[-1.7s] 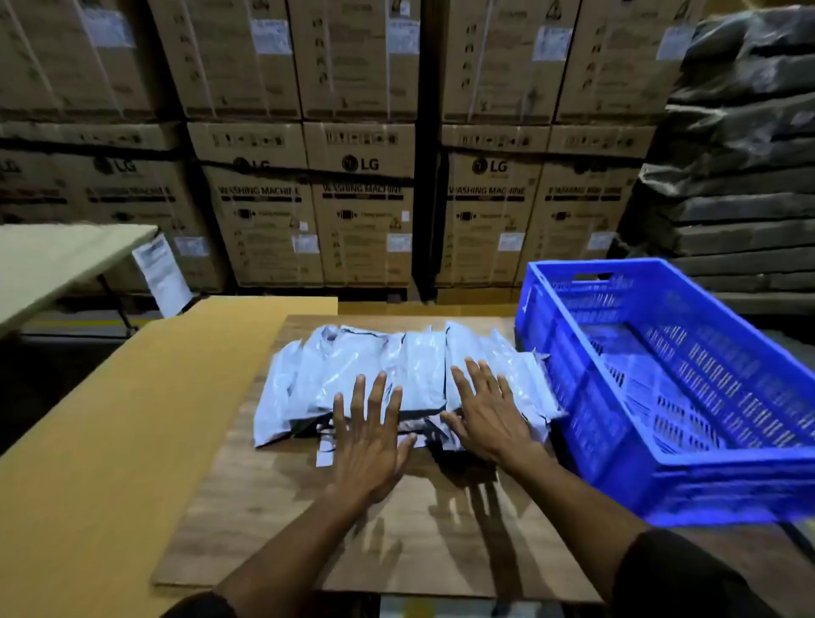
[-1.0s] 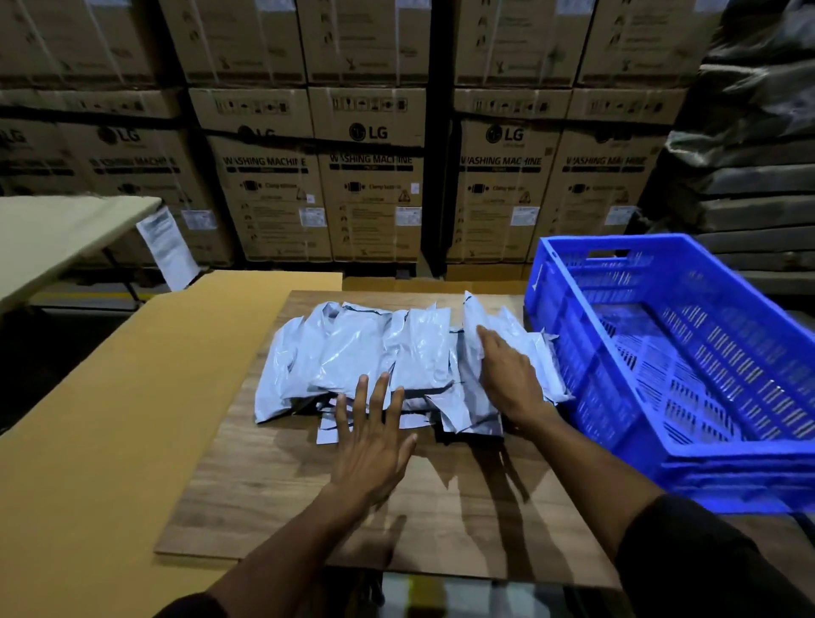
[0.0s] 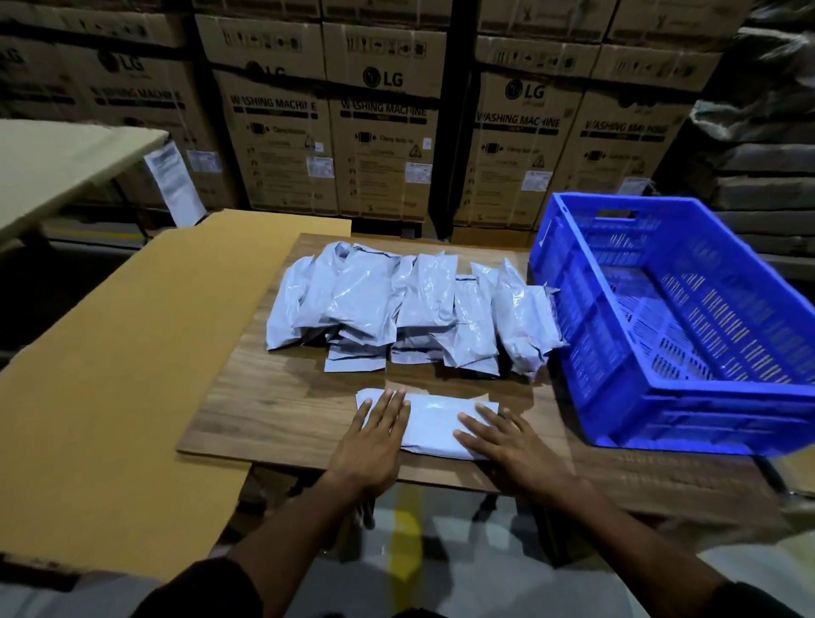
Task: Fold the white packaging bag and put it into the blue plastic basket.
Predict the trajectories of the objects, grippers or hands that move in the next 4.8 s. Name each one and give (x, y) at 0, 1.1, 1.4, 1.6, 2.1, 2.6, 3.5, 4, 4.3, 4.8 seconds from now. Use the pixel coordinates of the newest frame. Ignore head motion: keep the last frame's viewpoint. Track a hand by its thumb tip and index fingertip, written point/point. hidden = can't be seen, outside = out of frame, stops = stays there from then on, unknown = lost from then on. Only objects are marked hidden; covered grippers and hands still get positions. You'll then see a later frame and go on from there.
left hand: (388, 453)/(396, 410) (394, 426)/(387, 417) (401, 431)/(382, 410) (398, 450)/(383, 407) (402, 429)/(386, 390) (402, 423)/(404, 410) (413, 443)/(406, 412) (412, 456)/(403, 402) (418, 422)/(415, 405) (408, 428)/(408, 406)
right hand: (488, 464)/(461, 437) (431, 430)/(433, 400) (424, 447)/(422, 410) (425, 449)/(425, 417) (434, 444)/(434, 408) (424, 438)/(424, 415) (428, 439)/(434, 411) (452, 457)/(456, 414) (424, 443)/(427, 407) (424, 443)/(428, 413)

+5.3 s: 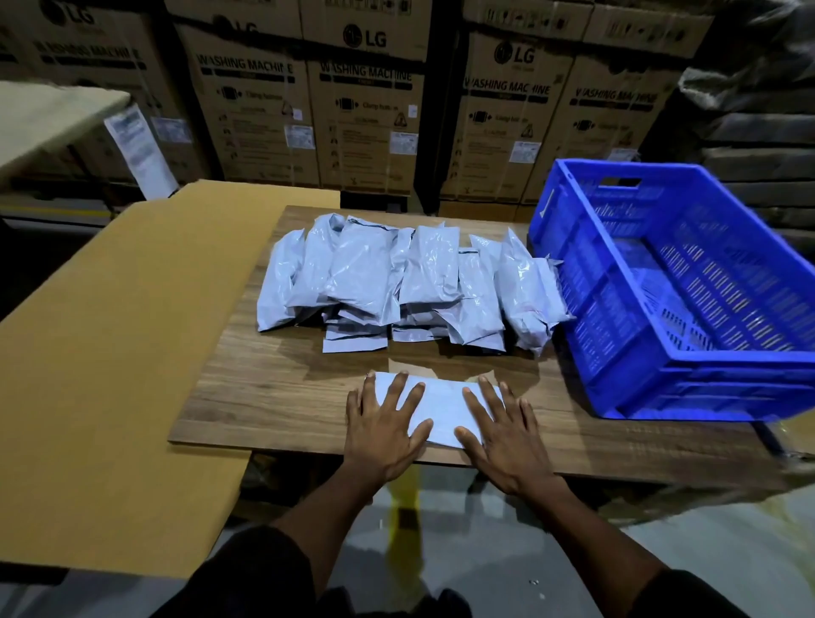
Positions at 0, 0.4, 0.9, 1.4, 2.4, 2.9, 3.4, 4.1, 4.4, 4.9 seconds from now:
left hand: (427, 424)/(415, 396) (424, 425)/(412, 402) (424, 420)/(410, 383) (375, 436)/(396, 394) (405, 407)/(400, 383) (414, 407)/(402, 392) (413, 420)/(411, 385) (413, 418)/(415, 387) (415, 421)/(415, 387) (428, 403)/(421, 382)
right hand: (462, 429)/(468, 388) (437, 434)/(442, 400) (435, 445)/(435, 395) (441, 447)/(425, 408) (479, 402)/(458, 401) (444, 411)/(434, 386) (429, 417)/(427, 384) (437, 414)/(440, 379) (447, 420)/(457, 383) (441, 417)/(440, 392)

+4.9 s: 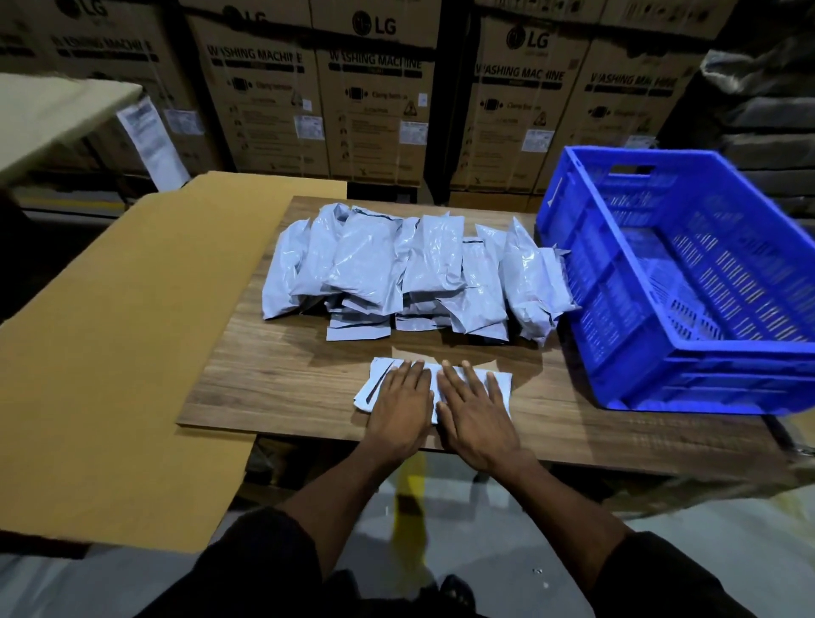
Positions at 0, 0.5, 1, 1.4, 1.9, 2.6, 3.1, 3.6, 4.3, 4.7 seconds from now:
white packaging bag: (433, 391) (432, 392) (440, 394) (441, 395) (435, 383) (463, 364) (720, 190) (664, 259) (656, 280) (613, 274)
left hand: (429, 392)/(424, 371) (426, 406)/(424, 380) (427, 412)/(422, 378) (424, 410)/(423, 379) (392, 403)/(413, 386) (415, 392)/(401, 341) (501, 417)/(485, 384) (523, 397)/(494, 377) (520, 398)/(495, 372) (507, 398)/(484, 374)
right hand: (442, 406)/(442, 382) (439, 408)/(438, 377) (447, 415)/(461, 375) (452, 441)/(454, 398) (464, 435)/(436, 394) (487, 396)/(453, 367) (726, 209)/(709, 173) (666, 288)/(656, 275) (657, 309)/(647, 301) (606, 312)/(591, 289)

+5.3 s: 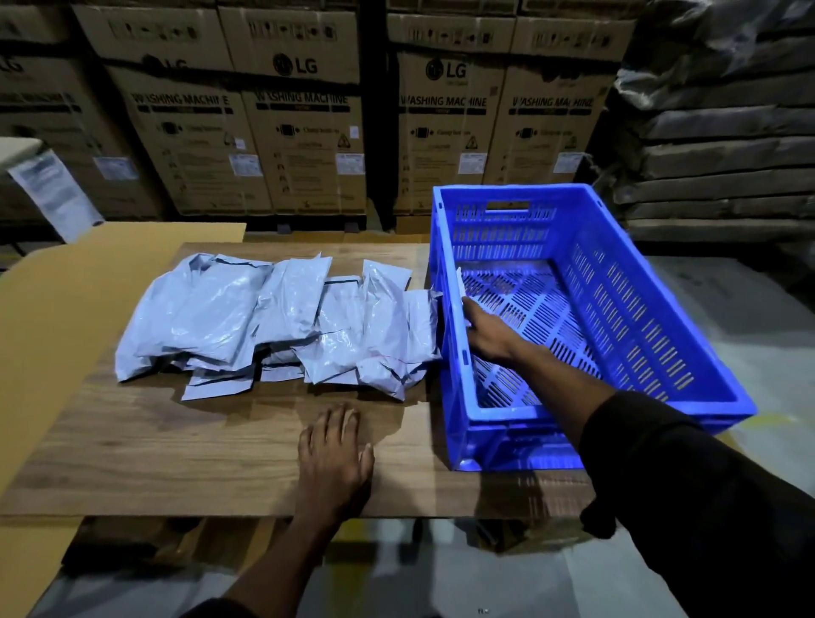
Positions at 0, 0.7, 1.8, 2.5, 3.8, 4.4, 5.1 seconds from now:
white packaging bag: (385, 329) (385, 329) (385, 329) (362, 322) (281, 455) (286, 452) (289, 452)
left hand: (364, 448)/(350, 421) (367, 451)/(353, 423) (337, 458)/(330, 440) (269, 468)/(265, 432) (259, 490)/(261, 440) (266, 465)/(273, 423) (270, 469)/(276, 430)
right hand: (454, 331)/(462, 307) (459, 336)/(455, 307) (447, 252)/(439, 225) (365, 346)/(383, 305) (275, 496)/(266, 462) (292, 467)/(302, 429) (291, 470)/(303, 433)

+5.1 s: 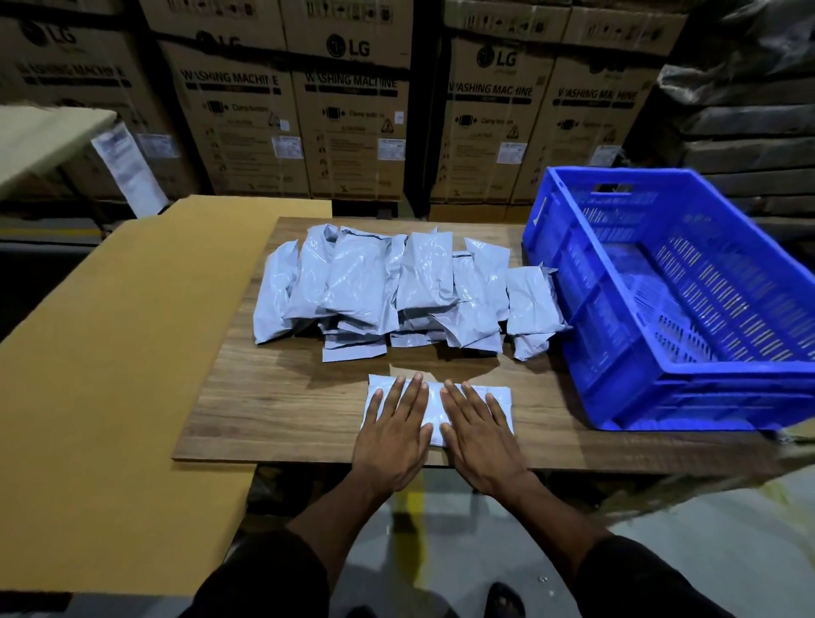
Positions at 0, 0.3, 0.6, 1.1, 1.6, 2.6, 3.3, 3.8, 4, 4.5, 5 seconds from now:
left hand: (425, 425)/(419, 391) (425, 425)/(420, 393) (424, 428)/(419, 400) (428, 425)/(421, 389) (427, 432)/(424, 384) (421, 436)/(419, 402) (436, 411)/(433, 388) (433, 420)/(429, 385) stops
right hand: (448, 425)/(447, 394) (448, 425)/(446, 396) (447, 426)/(446, 401) (444, 427)/(442, 394) (437, 436)/(437, 393) (438, 447)/(443, 401) (443, 451)/(442, 405) (459, 437)/(452, 395) (458, 430)/(461, 394) (462, 430)/(468, 395) (468, 423)/(475, 388)

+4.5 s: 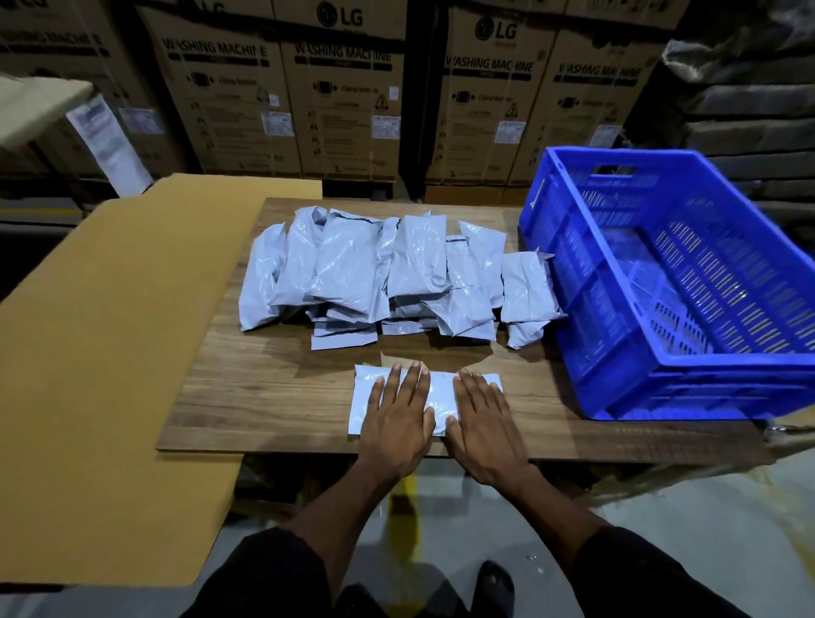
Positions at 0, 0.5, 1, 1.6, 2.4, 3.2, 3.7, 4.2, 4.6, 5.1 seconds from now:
white packaging bag: (430, 401) (430, 402) (428, 401) (425, 400) (427, 402) (428, 401) (427, 401) (427, 397) (416, 392) (420, 393)
left hand: (427, 410)/(421, 376) (429, 410)/(425, 377) (411, 399)/(405, 373) (408, 408)/(397, 377) (403, 403)/(407, 379) (407, 412)/(396, 379) (405, 415)/(398, 380) (368, 410)/(393, 374) (372, 390)/(367, 341) (405, 417)/(392, 388)
right hand: (454, 418)/(460, 383) (460, 411)/(468, 376) (437, 407)/(442, 374) (436, 407)/(440, 371) (433, 424)/(423, 390) (439, 419)/(446, 380) (442, 441)/(437, 397) (478, 438)/(416, 412) (461, 399)/(428, 378) (428, 416)/(425, 391)

